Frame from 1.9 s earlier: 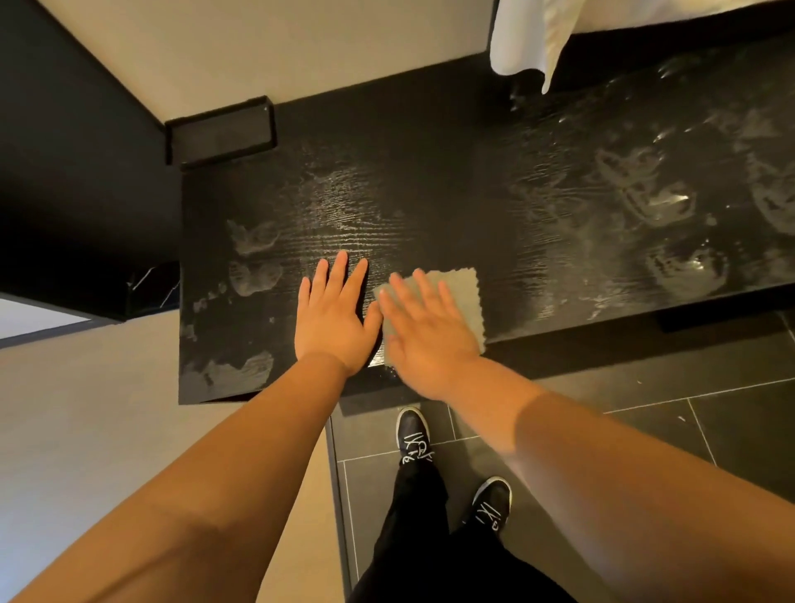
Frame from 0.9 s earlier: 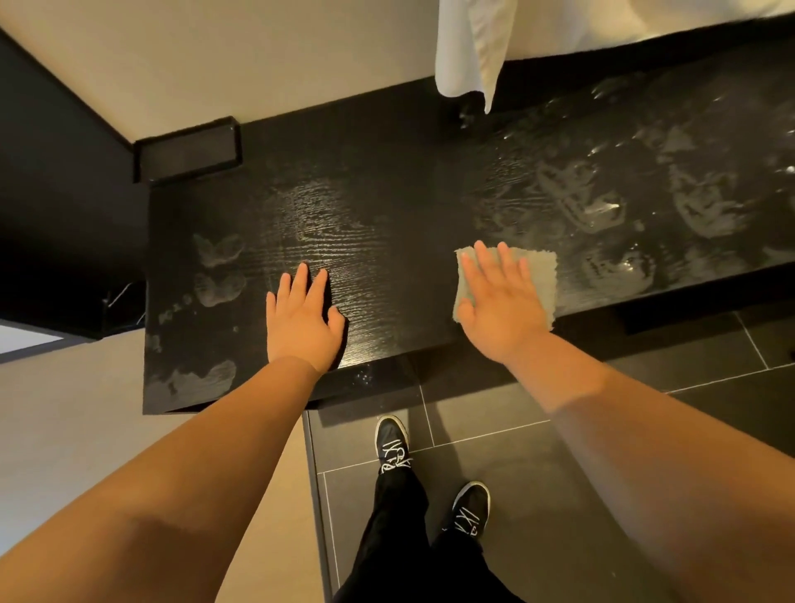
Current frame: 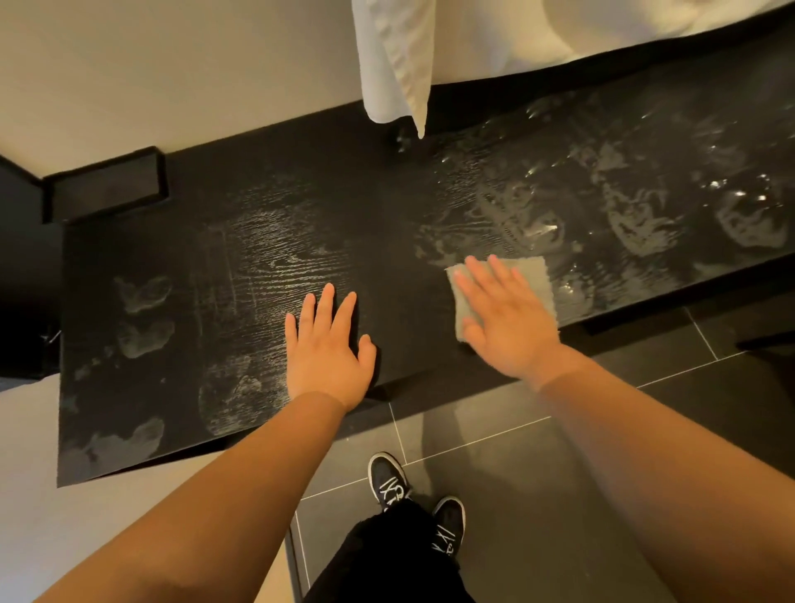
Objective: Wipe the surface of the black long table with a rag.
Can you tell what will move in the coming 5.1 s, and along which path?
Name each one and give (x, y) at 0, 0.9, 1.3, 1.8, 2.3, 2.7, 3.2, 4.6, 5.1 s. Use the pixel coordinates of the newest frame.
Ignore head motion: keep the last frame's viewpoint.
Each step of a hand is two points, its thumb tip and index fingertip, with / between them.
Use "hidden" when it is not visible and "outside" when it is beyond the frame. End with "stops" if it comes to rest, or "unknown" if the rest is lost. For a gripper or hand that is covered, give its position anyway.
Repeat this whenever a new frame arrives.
small grey-green rag: (502, 298) (464, 319) (549, 286) (574, 266) (569, 251) (526, 264) (492, 261) (487, 256) (512, 240)
left hand: (364, 333)/(348, 294) (389, 319)/(359, 288) (423, 301)/(393, 268) (421, 301)/(387, 270) stops
right hand: (469, 320)/(461, 274) (429, 345)/(418, 298) (508, 301)/(502, 254) (537, 281)/(528, 237) (536, 269)/(525, 228) (500, 291)/(481, 251) (471, 290)/(444, 252) (464, 287)/(436, 252) (475, 261)/(465, 214)

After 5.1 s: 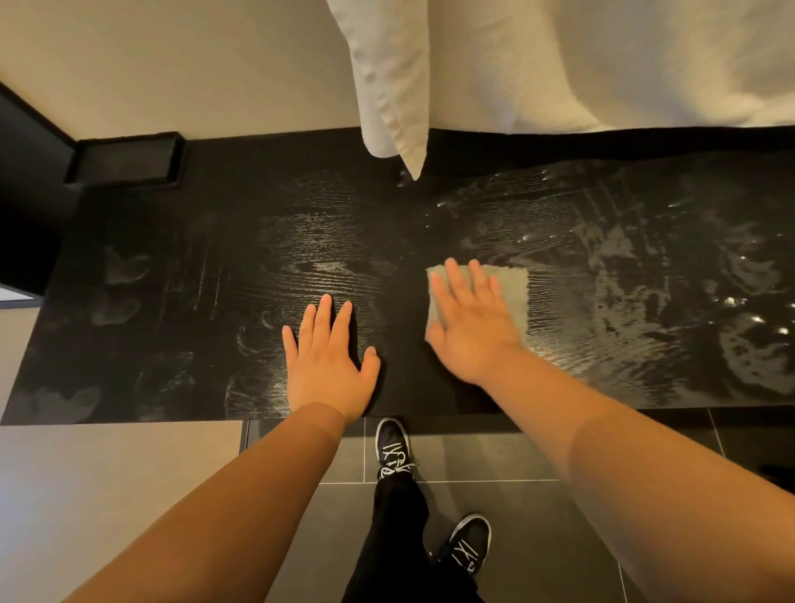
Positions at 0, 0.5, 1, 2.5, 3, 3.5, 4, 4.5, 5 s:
small grey-green rag: (478, 307) (480, 276) (491, 246) (470, 217) (422, 195) (426, 204) (462, 214) (524, 200) (562, 192)
left hand: (369, 342)/(345, 301) (346, 274)/(327, 240) (348, 267)/(335, 233) (349, 255)/(334, 232) (358, 243)/(347, 209) (358, 242)/(348, 209) (363, 240)/(362, 211) (421, 228)/(416, 197) (421, 226)/(416, 197)
right hand: (433, 319)/(438, 267) (436, 284)/(442, 240) (443, 253)/(455, 214) (436, 233)/(444, 191) (389, 200)/(392, 167) (395, 213)/(391, 177) (423, 231)/(426, 191) (483, 212)/(492, 175) (518, 201)/(530, 166)

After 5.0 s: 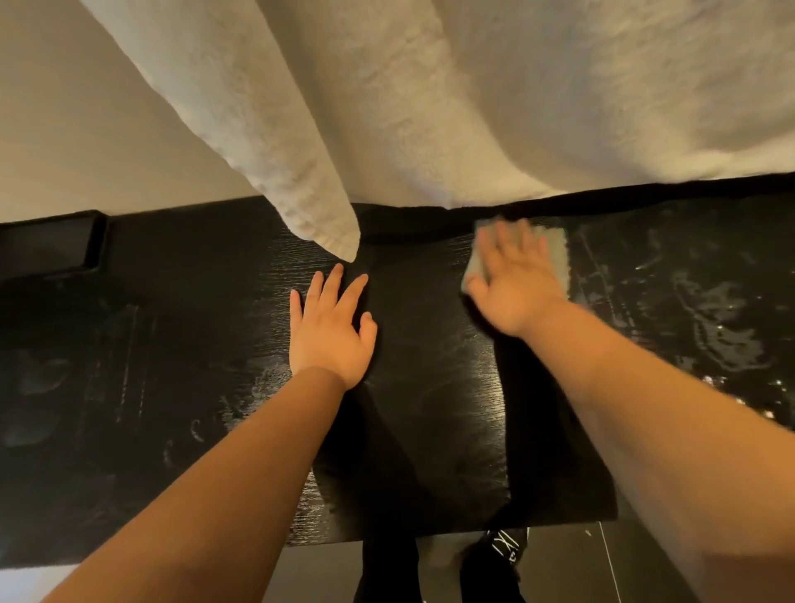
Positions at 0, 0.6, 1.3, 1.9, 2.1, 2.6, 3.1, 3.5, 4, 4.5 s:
small grey-green rag: (517, 261) (484, 333) (517, 369) (590, 374) (613, 373) (615, 404) (649, 450) (584, 473) (562, 486) (607, 489)
left hand: (364, 309)/(359, 273) (362, 309)/(357, 273) (390, 348)/(369, 306) (414, 387)/(389, 340) (415, 385)/(390, 338) (415, 385)/(391, 338) (421, 439)/(401, 387) (423, 442)/(404, 389) (422, 438)/(402, 387) (521, 441)/(491, 393)
right hand: (469, 274)/(482, 229) (440, 351)/(444, 294) (480, 403)/(469, 345) (542, 403)/(534, 342) (553, 388)/(559, 330) (565, 416)/(567, 358) (599, 455)/(599, 396) (542, 498)/(533, 435) (520, 518)/(511, 455) (570, 527)/(549, 457)

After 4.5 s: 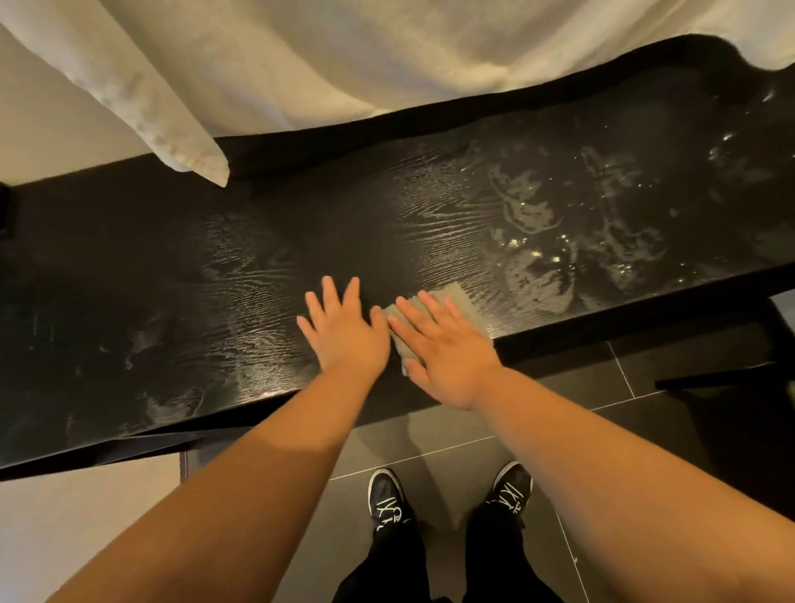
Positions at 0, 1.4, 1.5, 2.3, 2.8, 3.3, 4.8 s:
small grey-green rag: (437, 328) (567, 271) (510, 286) (556, 229) (546, 212) (520, 215) (469, 204)
left hand: (373, 307)/(351, 277) (412, 299)/(391, 265) (412, 299)/(391, 265) (423, 265)/(401, 233) stops
right hand: (409, 358)/(396, 316) (524, 277)/(528, 237) (481, 310)/(469, 268) (519, 248)/(510, 209) (516, 234)/(502, 197) (494, 241)/(476, 205) (447, 230)/(427, 201)

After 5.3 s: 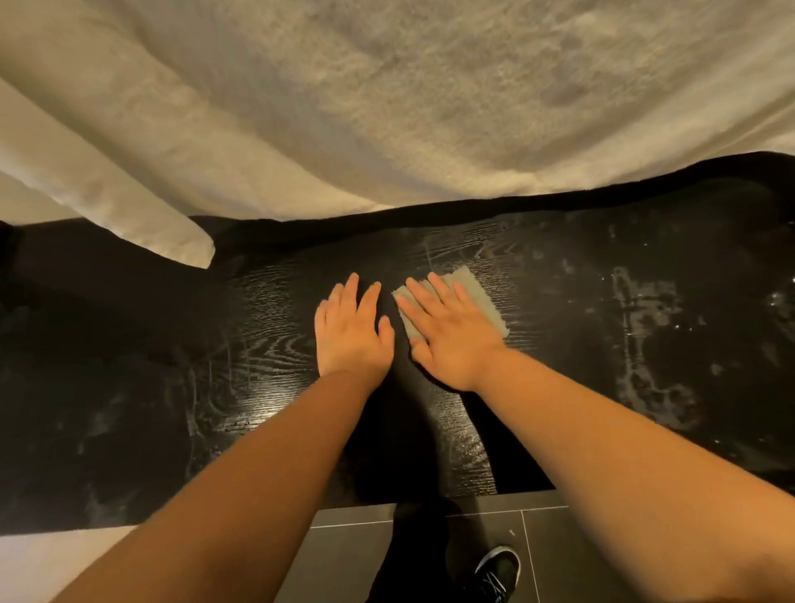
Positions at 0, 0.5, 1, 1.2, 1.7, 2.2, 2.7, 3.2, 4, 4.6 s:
small grey-green rag: (450, 310) (445, 287) (451, 283) (487, 250) (481, 231) (491, 240) (521, 273) (525, 265) (557, 255) (543, 283)
left hand: (384, 317)/(371, 284) (383, 309)/(370, 271) (383, 306)/(369, 270) (382, 308)/(369, 272) (382, 308)/(367, 272) (383, 308)/(367, 271) (384, 307)/(368, 270) (436, 273)/(423, 237) stops
right hand: (415, 339)/(404, 294) (408, 316)/(401, 274) (418, 311)/(406, 269) (450, 268)/(450, 228) (444, 241)/(446, 208) (452, 260)/(454, 218) (482, 293)/(477, 250) (484, 286)/(480, 243) (512, 261)/(521, 219) (504, 303)/(498, 258)

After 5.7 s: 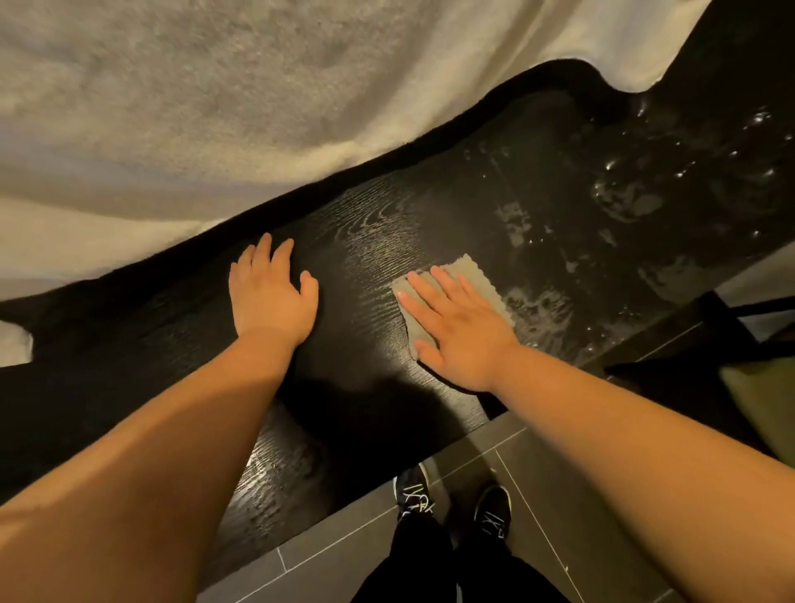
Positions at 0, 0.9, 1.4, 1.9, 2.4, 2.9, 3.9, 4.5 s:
small grey-green rag: (453, 307) (498, 342) (550, 346) (594, 327) (637, 307) (666, 283) (648, 252) (640, 234)
left hand: (305, 271)/(283, 241) (377, 322)/(364, 284) (384, 326)/(374, 288) (489, 337)/(469, 295) (528, 326)/(497, 287) (529, 322)/(494, 286) (525, 320)/(480, 286) (522, 319)/(478, 284)
right hand: (419, 338)/(406, 292) (450, 355)/(458, 307) (502, 351)/(509, 304) (545, 333)/(555, 288) (593, 316)/(597, 269) (627, 292)/(618, 249) (615, 275)/(594, 234) (607, 246)/(597, 203)

